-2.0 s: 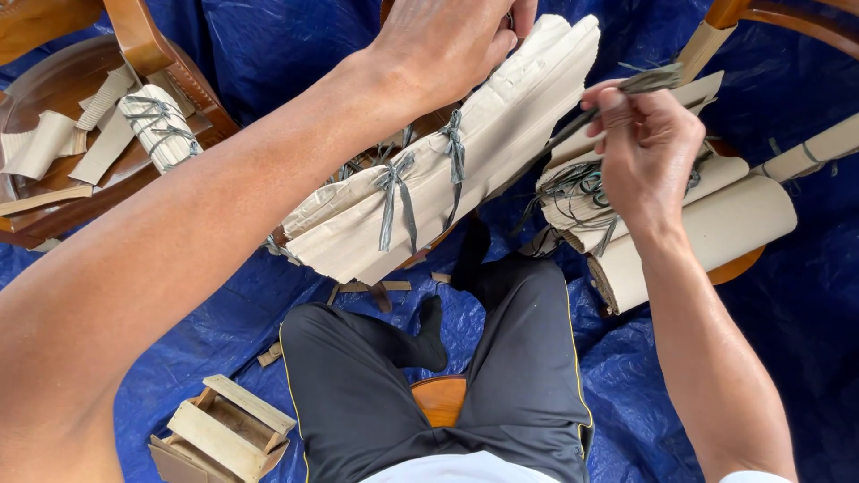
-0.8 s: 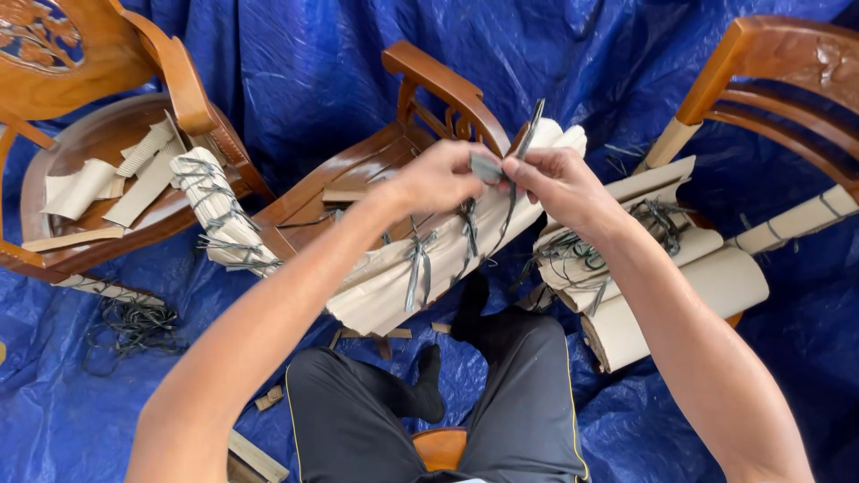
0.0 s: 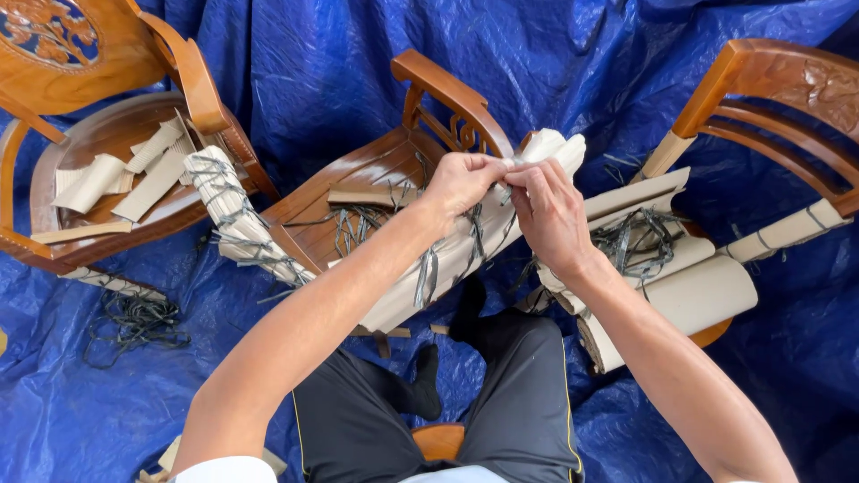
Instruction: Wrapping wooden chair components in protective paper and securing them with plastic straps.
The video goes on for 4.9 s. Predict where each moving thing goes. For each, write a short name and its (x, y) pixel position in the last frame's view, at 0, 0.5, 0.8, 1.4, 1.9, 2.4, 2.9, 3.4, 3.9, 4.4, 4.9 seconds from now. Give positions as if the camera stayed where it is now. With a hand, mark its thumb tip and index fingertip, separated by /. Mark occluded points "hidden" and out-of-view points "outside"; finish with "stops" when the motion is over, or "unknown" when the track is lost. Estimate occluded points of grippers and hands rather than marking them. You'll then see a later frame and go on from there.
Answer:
grey plastic strap: (511, 181) (504, 187) (509, 189) (507, 193) (504, 188) (526, 176) (526, 179) (522, 190) (523, 201) stops
left hand: (509, 162)/(510, 178) (482, 138)/(490, 149) (481, 131)/(486, 145) (482, 146)/(485, 161) (484, 143)/(486, 165) (537, 152)/(528, 153) (516, 193)/(505, 189) (515, 190)/(523, 172) (521, 200)/(512, 178) (514, 186)/(517, 183) (515, 197)/(517, 192)
right hand: (510, 190)/(510, 179) (531, 193)/(520, 196) (548, 203)/(534, 225) (521, 221)/(522, 196) (526, 181)/(518, 190) (515, 183)/(515, 186) (520, 177)/(513, 186) (523, 190)/(517, 191) (525, 199)/(527, 183) (533, 212)/(532, 188) (525, 203)/(528, 189)

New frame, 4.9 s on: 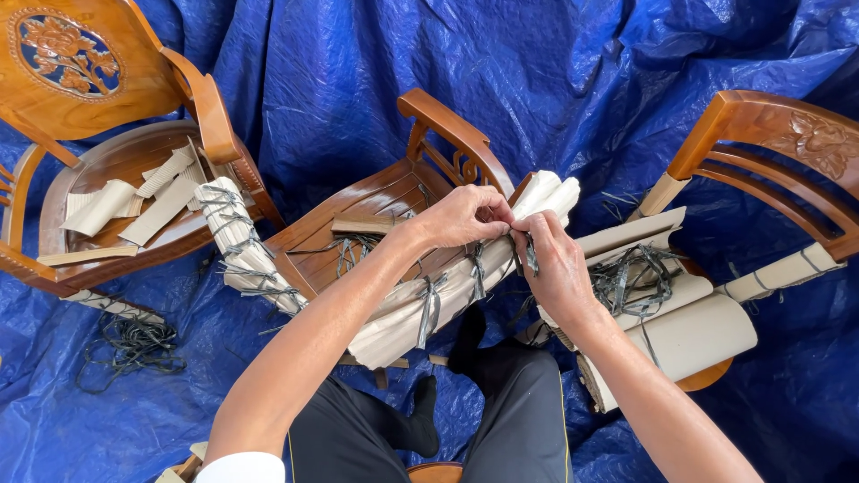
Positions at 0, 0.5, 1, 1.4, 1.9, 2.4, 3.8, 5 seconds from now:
grey plastic strap: hidden hidden hidden hidden hidden hidden (635, 319) (701, 235)
left hand: (507, 231)/(509, 226) (518, 235)/(502, 225) (503, 224)/(498, 220) (505, 219)/(505, 216) (504, 210)/(502, 210) (506, 224)/(506, 199) (502, 252)/(503, 209) (495, 255)/(491, 213)
right hand: (516, 238)/(519, 225) (515, 235)/(523, 228) (515, 251)/(523, 246) (514, 249)/(521, 246) (508, 256)/(521, 264) (502, 294)/(509, 300) (619, 346)/(627, 339) (741, 228)/(729, 225)

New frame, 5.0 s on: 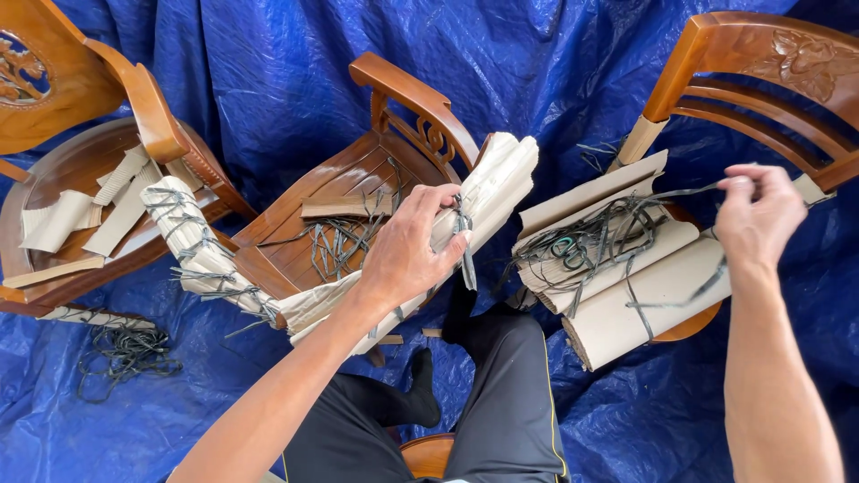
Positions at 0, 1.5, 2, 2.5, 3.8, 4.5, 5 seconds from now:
grey plastic strap: (698, 190) (591, 343) (589, 338) (597, 349) (521, 382) (581, 384) (482, 378)
left hand: (464, 242)/(455, 195) (456, 410)/(450, 419) (375, 403)/(376, 413) (329, 393)/(336, 405) (185, 357)/(203, 364) (325, 404)/(331, 387) (440, 399)/(443, 390)
right hand: (742, 178)/(728, 176) (746, 237)/(730, 247) outside/(815, 226) outside/(844, 297) outside/(824, 288) (837, 366)/(744, 325) (470, 428)/(451, 430)

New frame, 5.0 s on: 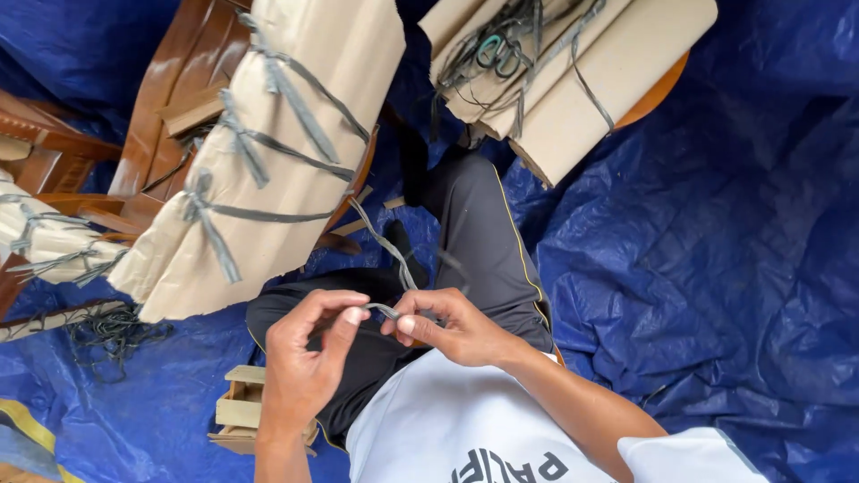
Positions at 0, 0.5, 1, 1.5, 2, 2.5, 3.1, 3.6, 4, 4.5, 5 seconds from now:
grey plastic strap: (400, 264) (484, 243) (426, 222) (393, 196) (362, 172) (326, 111) (335, 131) (340, 84) outside outside outside
left hand: (357, 309)/(360, 297) (221, 330)/(220, 311) (306, 107)/(305, 102) (385, 178)/(382, 162) (352, 148)/(353, 149) (275, 56)/(255, 57) outside outside outside outside outside
right hand: (403, 321)/(390, 328) (466, 174)/(455, 175) (391, 152)/(389, 149) (370, 108)/(376, 98) (390, 150)/(394, 132) (435, 144)/(423, 144) (351, 27)/outside outside outside outside outside

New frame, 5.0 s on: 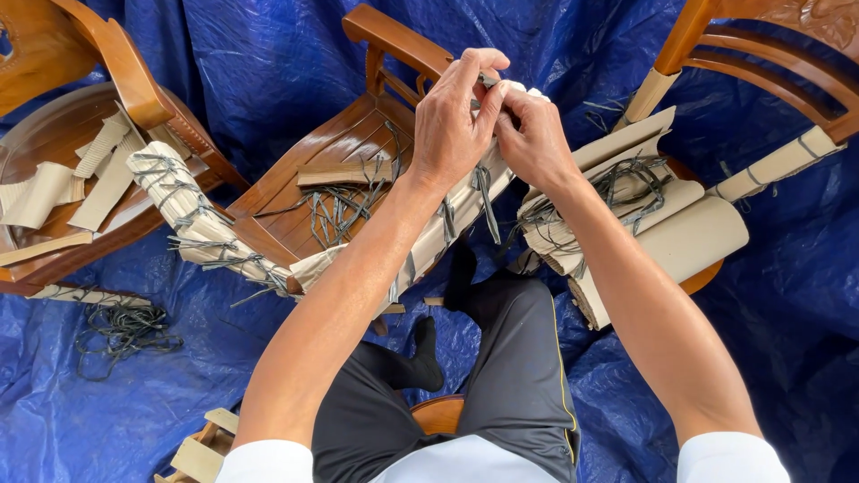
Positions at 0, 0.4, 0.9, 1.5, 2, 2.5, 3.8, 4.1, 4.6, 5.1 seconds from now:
grey plastic strap: (489, 85) (510, 91) (515, 102) (506, 121) (505, 120) (499, 128) (509, 127) (508, 127) (503, 133) (503, 134)
left hand: (506, 81)/(504, 60) (497, 105)/(486, 74) (495, 122)/(488, 123) (504, 102)/(485, 129) (494, 98)/(495, 111) (477, 82)/(484, 97) (466, 77)/(479, 97) (468, 82)/(481, 101) (448, 78)/(460, 98) (449, 87)/(459, 105)
right hand: (489, 104)/(483, 104) (503, 87)/(489, 110) (500, 118)/(496, 106) (496, 127)/(512, 122) (503, 125)/(519, 127) (524, 147)/(526, 159) (527, 154)/(522, 139) (526, 130)/(513, 121) (548, 138)/(525, 143) (513, 153)/(514, 134)

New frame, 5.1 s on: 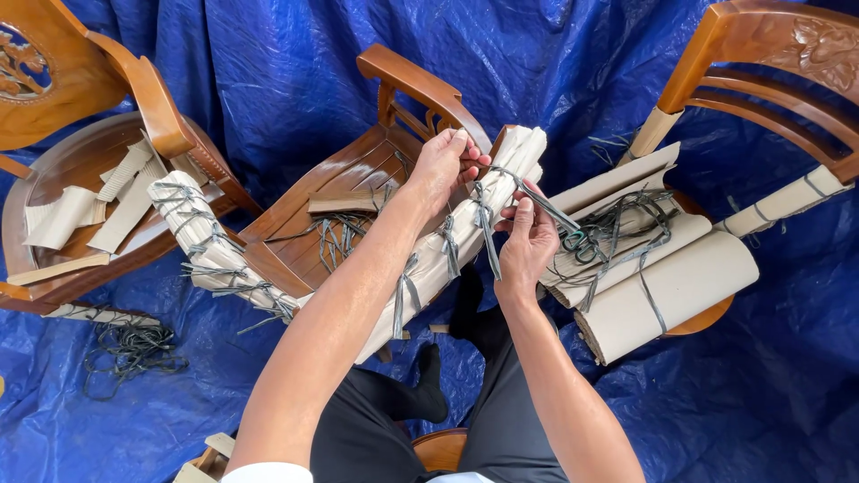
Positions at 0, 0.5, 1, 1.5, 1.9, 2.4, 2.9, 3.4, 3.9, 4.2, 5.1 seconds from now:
grey plastic strap: (514, 178) (520, 173) (506, 176) (496, 151) (503, 170) (519, 154) (510, 165) (513, 169) (515, 172) (509, 177) (510, 185)
left hand: (463, 131)/(472, 149) (471, 120)/(481, 139) (467, 123)/(474, 148) (509, 150)/(507, 156) (513, 153)/(508, 149) (511, 152)/(493, 177) (496, 174)/(500, 156) (502, 178)/(497, 158) (503, 171)/(486, 148) (505, 173)/(489, 150) (503, 172)/(510, 170)
right hand: (524, 198)/(526, 178) (551, 179)/(534, 182) (522, 178)/(515, 172) (503, 160)/(506, 168) (498, 171)/(496, 181) (506, 161)/(498, 176) (507, 171)/(502, 178) (518, 168)/(511, 173) (503, 179)/(509, 166) (503, 178)/(519, 168) (504, 179)/(520, 175)

